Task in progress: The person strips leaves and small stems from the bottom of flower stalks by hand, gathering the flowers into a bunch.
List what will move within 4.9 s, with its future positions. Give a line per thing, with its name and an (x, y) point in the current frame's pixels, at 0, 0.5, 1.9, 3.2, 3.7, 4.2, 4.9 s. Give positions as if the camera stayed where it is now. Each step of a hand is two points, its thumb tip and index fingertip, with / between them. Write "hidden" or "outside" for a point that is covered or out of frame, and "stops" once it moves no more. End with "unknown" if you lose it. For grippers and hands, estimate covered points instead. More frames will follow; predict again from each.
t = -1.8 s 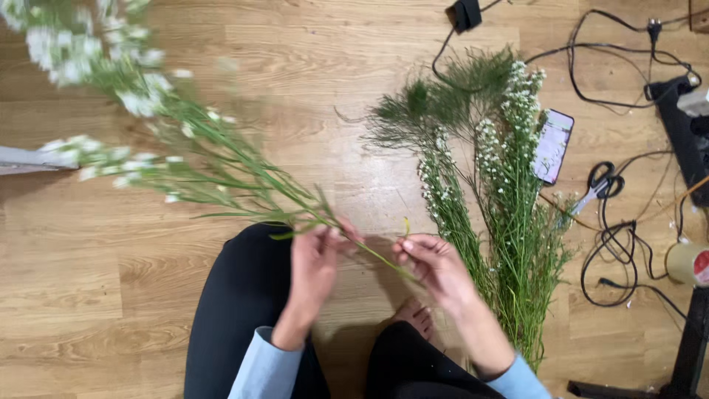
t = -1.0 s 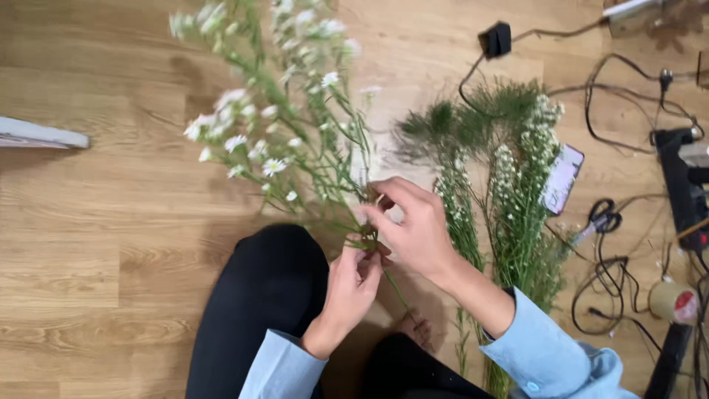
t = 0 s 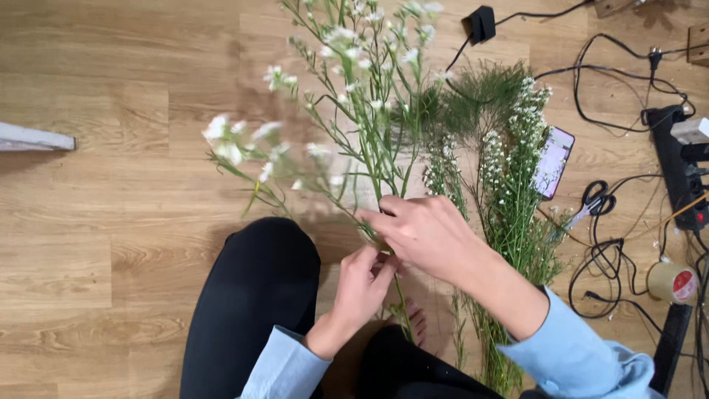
branching white aster stalk: (360, 139) (374, 142) (275, 108) (308, 120) (304, 113) (337, 115) (329, 119)
left hand: (395, 258)/(396, 255) (392, 250)/(392, 249) (337, 220)/(342, 224) (374, 238)/(369, 245) (367, 221)/(321, 202) (382, 240)/(362, 224) (371, 236)/(351, 200)
right hand: (380, 219)/(367, 216) (394, 228)/(399, 225) (317, 188)/(307, 183) (379, 225)/(377, 228) (421, 214)/(404, 216) (368, 241)/(358, 228) (372, 228)/(387, 235)

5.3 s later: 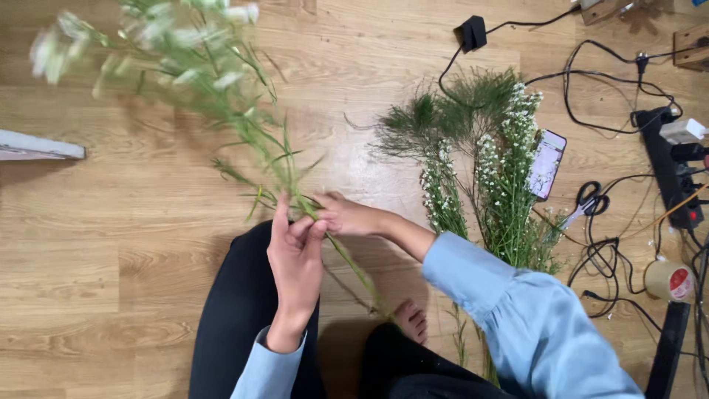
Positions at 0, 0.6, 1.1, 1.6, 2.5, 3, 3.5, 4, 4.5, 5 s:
branching white aster stalk: (238, 116) (276, 131) (247, 134) (202, 139) (343, 143) (365, 145) (333, 146) (239, 134) (276, 112) (335, 161)
left hand: (321, 223)/(286, 191) (357, 242)/(344, 208) (339, 234)/(335, 222) (322, 234)/(323, 222) (386, 264)/(387, 261) (397, 277)/(398, 275) (391, 272)/(385, 277) (353, 245)/(349, 253) (350, 214)/(351, 210) (382, 245)/(376, 241)
right hand: (331, 190)/(328, 195) (340, 186)/(345, 170) (351, 219)/(341, 193) (307, 161)/(303, 158) (390, 197)/(386, 166) (433, 212)/(411, 199) (398, 228)/(400, 230) (419, 237)/(395, 240) (321, 222)/(295, 204) (516, 279)/(523, 278)

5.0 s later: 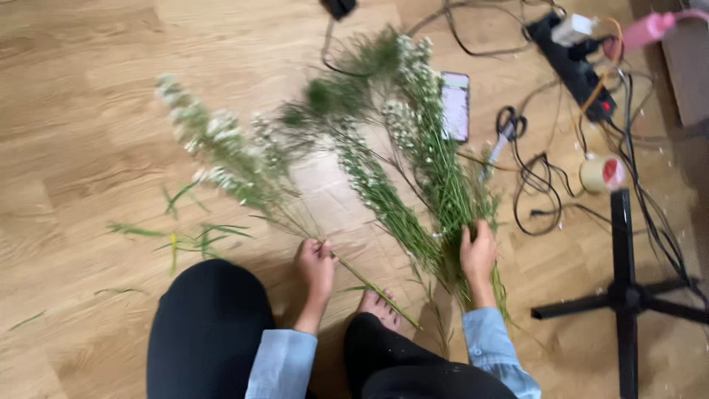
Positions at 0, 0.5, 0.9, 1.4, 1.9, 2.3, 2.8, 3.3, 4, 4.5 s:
branching white aster stalk: (249, 177) (250, 172) (249, 172) (253, 177) (255, 181) (253, 177) (251, 179) (242, 179) (242, 175) (229, 179)
branching white aster stalk: (432, 150) (432, 150) (432, 150) (432, 150) (452, 170) (466, 161) (653, 175) (589, 112) (249, 155) (251, 159)
leafy white aster sprig: (479, 199) (516, 182) (599, 194) (394, 187) (386, 181) stops
left hand: (328, 242)/(322, 240) (327, 240)/(321, 236) (326, 243)/(324, 241) (329, 245)/(327, 245) (329, 244)/(327, 244) (330, 244)/(326, 241) (326, 243)/(324, 239) (332, 238)/(327, 241) (330, 240)/(328, 237) (327, 229)/(324, 225)
right hand: (465, 227)/(472, 224) (526, 242)/(531, 237) (584, 280)/(581, 269) (453, 259)/(445, 257) (470, 238)/(474, 239) (487, 238)/(498, 232) (568, 285)/(574, 282) (484, 261)/(486, 263) (320, 226)/(322, 227) (331, 222)/(318, 212)

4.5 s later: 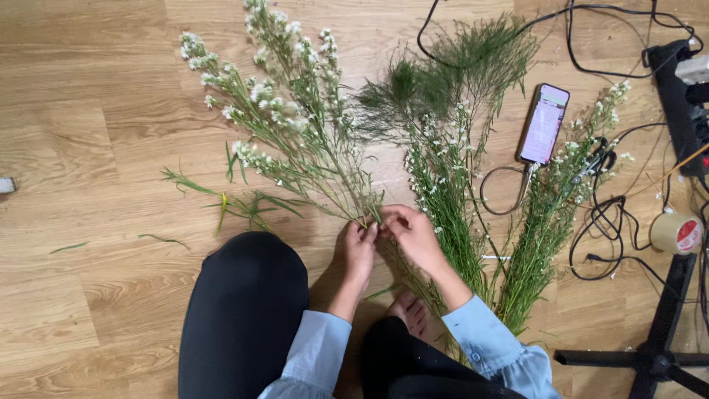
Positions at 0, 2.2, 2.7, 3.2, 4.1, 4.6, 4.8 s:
branching white aster stalk: (288, 150) (290, 154) (290, 143) (296, 144) (285, 135) (286, 134) (266, 139)
branching white aster stalk: (323, 139) (327, 128) (323, 124) (325, 126) (303, 121) (309, 120) (289, 121)
left hand: (376, 225)/(372, 219) (384, 236)/(370, 220) (382, 235)/(371, 212) (378, 224)/(375, 207) (357, 203)/(360, 205) (358, 202)/(360, 203) (348, 198)/(351, 200)
right hand: (389, 224)/(378, 211) (495, 262)/(497, 242) (379, 215)/(370, 209) (385, 224)/(384, 228) (405, 249)/(403, 254) (396, 252)/(391, 252) (420, 262)/(412, 261)

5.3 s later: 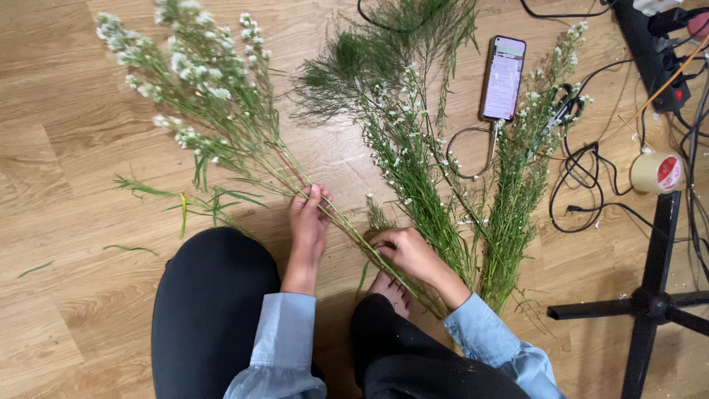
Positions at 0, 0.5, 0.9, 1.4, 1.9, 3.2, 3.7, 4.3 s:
branching white aster stalk: (233, 127) (214, 131) (209, 134) (210, 140) (223, 134) (246, 148) (262, 146) (275, 171)
branching white aster stalk: (253, 111) (231, 115) (226, 113) (222, 118) (239, 116) (285, 133) (514, 83) (296, 147)
small thin flower sprig: (379, 219) (421, 230) (549, 248) (557, 248) hidden hidden hidden hidden
left hand: (316, 184)/(320, 186) (306, 182)/(308, 182) (309, 180)/(310, 181) (313, 178)/(310, 183) (337, 178)/(338, 182) (353, 196)/(346, 194) (353, 198)/(347, 193) (365, 225)/(366, 223)
right hand: (376, 253)/(372, 250) (439, 260)/(430, 260) (477, 334)/(473, 333) (421, 255)/(424, 247) (461, 292)/(461, 287) (414, 234)/(415, 227) (497, 247)/(498, 237) (400, 222)/(394, 216)

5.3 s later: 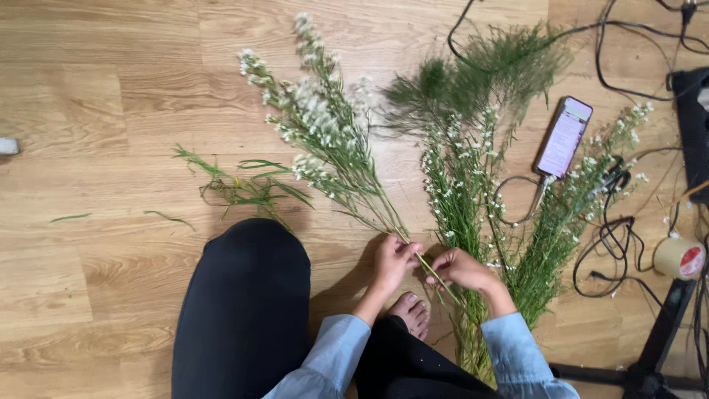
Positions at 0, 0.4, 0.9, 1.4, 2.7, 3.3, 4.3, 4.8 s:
branching white aster stalk: (338, 166) (352, 148) (364, 149) (350, 146) (360, 163) (340, 154) (435, 278) (435, 278)
branching white aster stalk: (349, 155) (326, 151) (340, 150) (322, 144) (337, 158) (324, 147) (394, 255) (394, 255)
leafy white aster sprig: (468, 194) (468, 194) (468, 194) (513, 196) (588, 203) (361, 156) (366, 170) (342, 201)
left hand: (418, 244)/(413, 242) (408, 236)/(396, 232) (410, 242)/(407, 233) (396, 234)/(390, 228) (418, 248)/(414, 249) (402, 253)/(403, 257) (466, 304)/(445, 283) (456, 300)/(441, 293)
right hand: (433, 277)/(429, 278) (436, 265)/(428, 268) (439, 266)/(434, 261) (511, 265)/(511, 264) (586, 300)/(581, 298) (389, 207)/(393, 207) (488, 332)/(480, 282) (466, 314)/(462, 311)

